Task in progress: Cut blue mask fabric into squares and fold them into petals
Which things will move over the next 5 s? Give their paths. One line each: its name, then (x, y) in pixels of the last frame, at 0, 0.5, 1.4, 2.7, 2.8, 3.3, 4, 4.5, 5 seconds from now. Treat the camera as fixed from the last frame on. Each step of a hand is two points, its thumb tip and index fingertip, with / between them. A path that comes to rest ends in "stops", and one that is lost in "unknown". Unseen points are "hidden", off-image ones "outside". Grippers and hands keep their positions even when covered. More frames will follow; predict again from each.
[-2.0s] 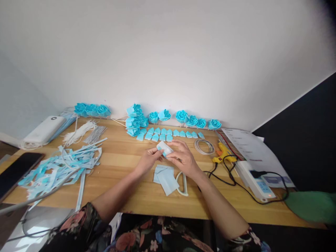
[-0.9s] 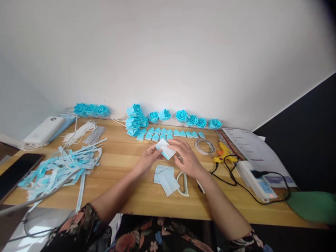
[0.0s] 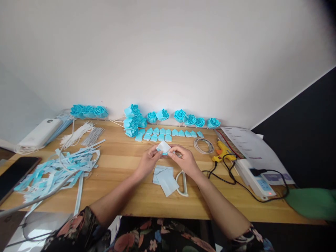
light blue mask fabric square: (164, 148) (165, 147) (168, 151) (165, 160) (165, 160) (164, 159) (171, 152) (170, 152) (167, 150)
left hand: (166, 151)/(167, 145) (168, 153)/(168, 153) (165, 151)/(164, 158) (167, 153)/(167, 156) (167, 152)/(166, 156) (166, 152)/(164, 156) (166, 153)/(165, 158) stops
right hand: (169, 153)/(169, 154) (170, 152)/(168, 143) (168, 155)/(167, 152) (173, 156)/(168, 158) (172, 157)/(168, 159) (167, 156)/(168, 162) (172, 152)/(173, 157) (172, 151)/(171, 153) (172, 151)/(172, 148)

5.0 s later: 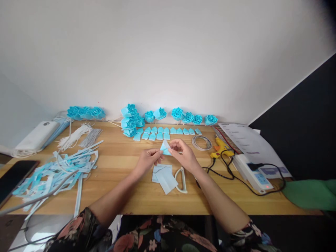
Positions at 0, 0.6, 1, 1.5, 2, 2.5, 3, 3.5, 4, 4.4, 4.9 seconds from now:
left hand: (164, 150)/(164, 158) (164, 151)/(164, 158) (164, 151)/(164, 158) (165, 152)/(164, 160) (164, 153)/(164, 161) (165, 152)/(165, 160) (159, 146)/(163, 155) (160, 146)/(163, 158) (162, 149)/(159, 151) (157, 144)/(158, 150) (163, 150)/(161, 153)
right hand: (170, 149)/(170, 146) (168, 150)/(167, 150) (169, 153)/(169, 155) (168, 153)/(168, 156) (168, 150)/(165, 149) (169, 152)/(165, 148) (169, 152)/(165, 149) (169, 151)/(165, 147) (168, 152)/(164, 148) (168, 152)/(164, 148) (165, 154)/(164, 150)

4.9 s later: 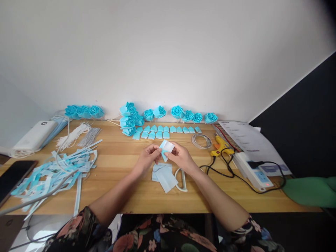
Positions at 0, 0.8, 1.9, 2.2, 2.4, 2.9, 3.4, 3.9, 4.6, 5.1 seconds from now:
light blue mask fabric square: (166, 148) (164, 156) (162, 155) (162, 155) (162, 155) (161, 156) (168, 150) (168, 150) (163, 148) (163, 148)
right hand: (165, 153)/(164, 149) (169, 151)/(167, 150) (169, 150)/(163, 145) (166, 151)/(166, 156) (166, 151)/(167, 157) (165, 154)/(166, 158) (169, 149)/(173, 154) (169, 149)/(173, 154) (167, 152)/(168, 154) (167, 154)/(169, 157)

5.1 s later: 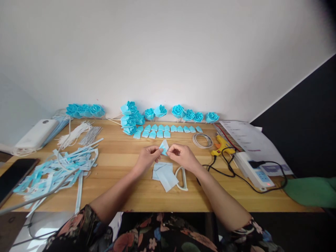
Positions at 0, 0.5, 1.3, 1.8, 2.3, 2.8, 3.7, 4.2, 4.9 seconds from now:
right hand: (167, 153)/(170, 156) (168, 150)/(168, 151) (168, 152)/(169, 154) (170, 151)/(171, 153) (170, 149)/(170, 143) (169, 151)/(168, 143) (168, 153)/(165, 140) (168, 152)/(164, 141) (174, 149)/(167, 141)

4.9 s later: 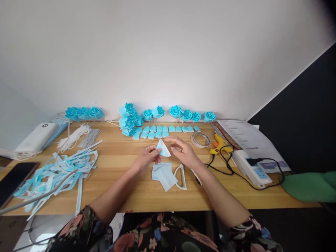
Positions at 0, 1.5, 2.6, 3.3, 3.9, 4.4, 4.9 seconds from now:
right hand: (172, 149)/(165, 141) (166, 152)/(168, 154) (168, 150)/(161, 150) (171, 143)/(164, 142) (167, 149)/(166, 149) (166, 149)/(168, 151) (167, 150)/(167, 145)

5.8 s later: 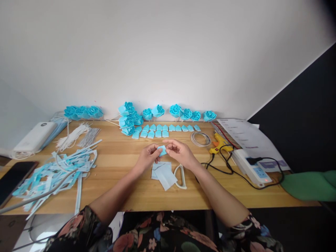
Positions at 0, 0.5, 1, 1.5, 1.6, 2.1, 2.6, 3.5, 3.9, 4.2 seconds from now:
right hand: (167, 151)/(163, 142) (164, 150)/(167, 154) (164, 152)/(168, 156) (166, 150)/(168, 153) (166, 149)/(168, 153) (167, 149)/(168, 152) (176, 140)/(172, 142) (182, 155)/(180, 157) (184, 154)/(182, 155) (186, 150)/(183, 149)

